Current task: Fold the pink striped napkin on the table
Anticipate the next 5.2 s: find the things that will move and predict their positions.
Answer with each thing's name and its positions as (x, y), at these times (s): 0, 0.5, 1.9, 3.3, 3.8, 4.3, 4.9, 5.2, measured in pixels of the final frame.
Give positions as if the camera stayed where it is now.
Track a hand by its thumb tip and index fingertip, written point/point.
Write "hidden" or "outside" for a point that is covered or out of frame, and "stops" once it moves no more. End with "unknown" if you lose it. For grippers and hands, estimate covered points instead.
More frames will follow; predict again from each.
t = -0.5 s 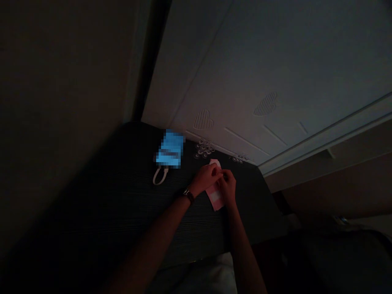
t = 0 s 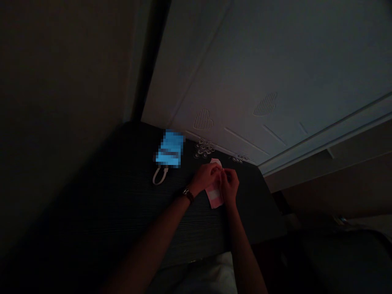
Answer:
left hand: (219, 172)/(222, 170) (219, 173)/(223, 170) (219, 170)/(223, 168) (218, 169)/(224, 168) (223, 177)/(227, 177) (224, 179)/(224, 177) (219, 171)/(223, 170) (218, 165)/(219, 166)
right hand: (225, 173)/(223, 171) (224, 173)/(223, 173) (224, 173)/(221, 176) (233, 173)/(229, 175) (244, 175)/(238, 179) (240, 174)/(234, 177) (233, 173)/(229, 174) (229, 173)/(227, 173)

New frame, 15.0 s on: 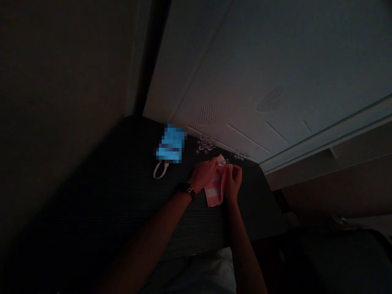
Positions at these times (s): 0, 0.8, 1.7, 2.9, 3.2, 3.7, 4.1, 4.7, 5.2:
left hand: (219, 166)/(217, 165) (218, 166)/(217, 165) (217, 167)/(215, 167) (216, 169)/(215, 168) (212, 171)/(213, 169) (211, 173)/(213, 170) (210, 174)/(211, 171) (210, 174)/(211, 171) (209, 175)/(211, 167)
right hand: (231, 169)/(230, 167) (233, 170)/(231, 169) (228, 170)/(225, 169) (230, 170)/(227, 169) (227, 172)/(225, 169) (223, 174)/(222, 174) (219, 175)/(216, 176) (222, 177)/(219, 176) (223, 177)/(218, 178)

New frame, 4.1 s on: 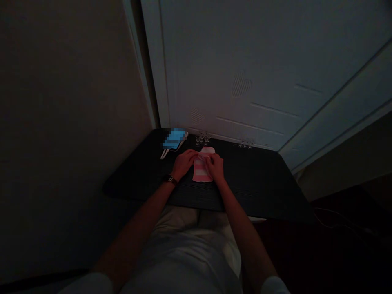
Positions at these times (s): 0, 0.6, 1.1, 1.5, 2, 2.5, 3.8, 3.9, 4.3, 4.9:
left hand: (196, 157)/(200, 155) (196, 157)/(199, 155) (196, 158)/(199, 152) (197, 157)/(198, 152) (195, 157)/(195, 150) (198, 161)/(197, 157) (199, 164)/(200, 158) (199, 164)/(200, 158) (201, 164)/(201, 158) (200, 166)/(210, 158)

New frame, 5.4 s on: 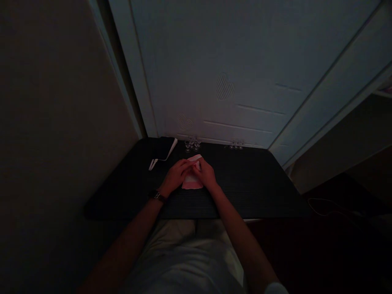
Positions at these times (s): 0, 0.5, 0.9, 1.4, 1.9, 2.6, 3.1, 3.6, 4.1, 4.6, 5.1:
left hand: (190, 169)/(197, 163) (188, 169)/(196, 165) (189, 168)/(195, 165) (190, 169)/(196, 161) (190, 169)/(192, 157) (188, 168)/(194, 159) (188, 168)/(194, 163) (188, 161)/(177, 140) (178, 148)/(168, 132) (196, 163)/(197, 158) (194, 168)/(194, 158)

